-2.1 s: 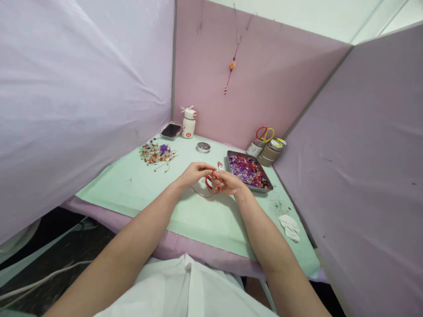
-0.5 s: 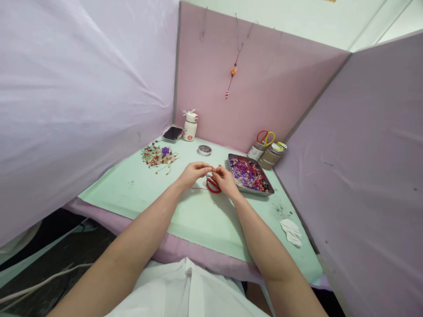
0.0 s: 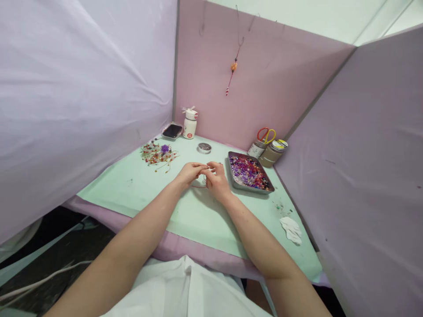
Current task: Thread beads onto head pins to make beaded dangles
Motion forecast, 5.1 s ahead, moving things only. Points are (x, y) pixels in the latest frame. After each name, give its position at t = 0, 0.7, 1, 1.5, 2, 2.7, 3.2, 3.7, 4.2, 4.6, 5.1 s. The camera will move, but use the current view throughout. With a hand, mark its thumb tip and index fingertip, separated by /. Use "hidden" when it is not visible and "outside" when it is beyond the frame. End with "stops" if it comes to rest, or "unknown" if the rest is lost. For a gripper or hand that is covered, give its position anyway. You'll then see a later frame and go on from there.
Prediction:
thin red cord: (204, 173) (200, 177) (196, 179) (198, 178) (200, 177) (204, 174) (207, 173) (215, 168) (217, 175) (215, 169) (207, 176)
left hand: (210, 167)/(210, 168) (209, 168)/(208, 168) (208, 166)/(206, 166) (207, 164)/(205, 164) (204, 162)/(205, 162) (209, 167)/(209, 167) (209, 172)/(211, 172) (213, 175)/(213, 175) (216, 179)/(216, 179) (216, 172)/(217, 172) (212, 167)/(212, 167)
right hand: (209, 175)/(200, 173) (201, 180)/(197, 180) (186, 197)/(183, 197) (199, 178)/(200, 181) (204, 173)/(206, 178) (208, 169)/(208, 167) (210, 169)/(209, 169) (232, 159)/(232, 161) (232, 161)/(230, 160) (220, 163)/(219, 165) (224, 165)/(224, 158)

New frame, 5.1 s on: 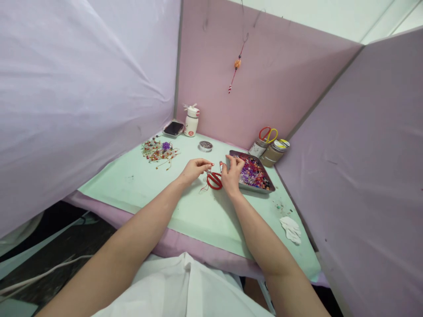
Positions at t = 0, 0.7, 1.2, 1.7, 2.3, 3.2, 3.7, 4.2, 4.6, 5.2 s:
thin red cord: (208, 174) (210, 168) (210, 166) (207, 166) (211, 166) (214, 164) (213, 164) (210, 166) (209, 163) (207, 156)
left hand: (213, 166)/(213, 165) (211, 167)/(213, 167) (210, 165)/(210, 162) (207, 161)/(207, 159) (212, 168)/(212, 167) (210, 165)/(210, 165) (209, 165)/(208, 166) (212, 166)/(211, 164) (207, 159)/(205, 159) (184, 150)/(182, 149)
right hand: (225, 163)/(225, 157) (214, 166)/(215, 166) (213, 167)/(214, 166) (211, 169)/(210, 172) (214, 167)/(212, 164) (222, 163)/(222, 167) (223, 162)/(223, 165) (209, 169)/(209, 164) (217, 164)/(213, 168) (231, 159)/(229, 162)

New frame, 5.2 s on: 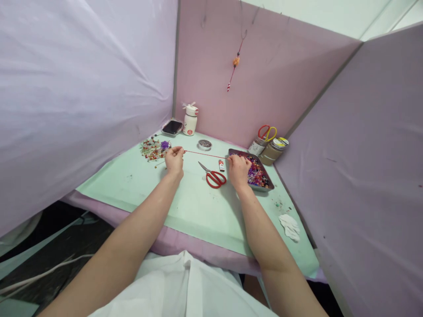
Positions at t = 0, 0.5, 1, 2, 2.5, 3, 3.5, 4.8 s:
thin red cord: (206, 155) (207, 153) (207, 153) (208, 165) (209, 165) (210, 166) (209, 166) (203, 169)
left hand: (183, 148)/(181, 148) (176, 147)/(174, 147) (176, 146)/(173, 148) (212, 159)/(214, 157) (210, 162)/(211, 165) (210, 166)/(211, 168) (211, 167)/(211, 168) (208, 163)/(207, 165)
right hand: (230, 158)/(228, 160) (240, 157)/(236, 159) (242, 156)/(239, 158) (212, 165)/(211, 168) stops

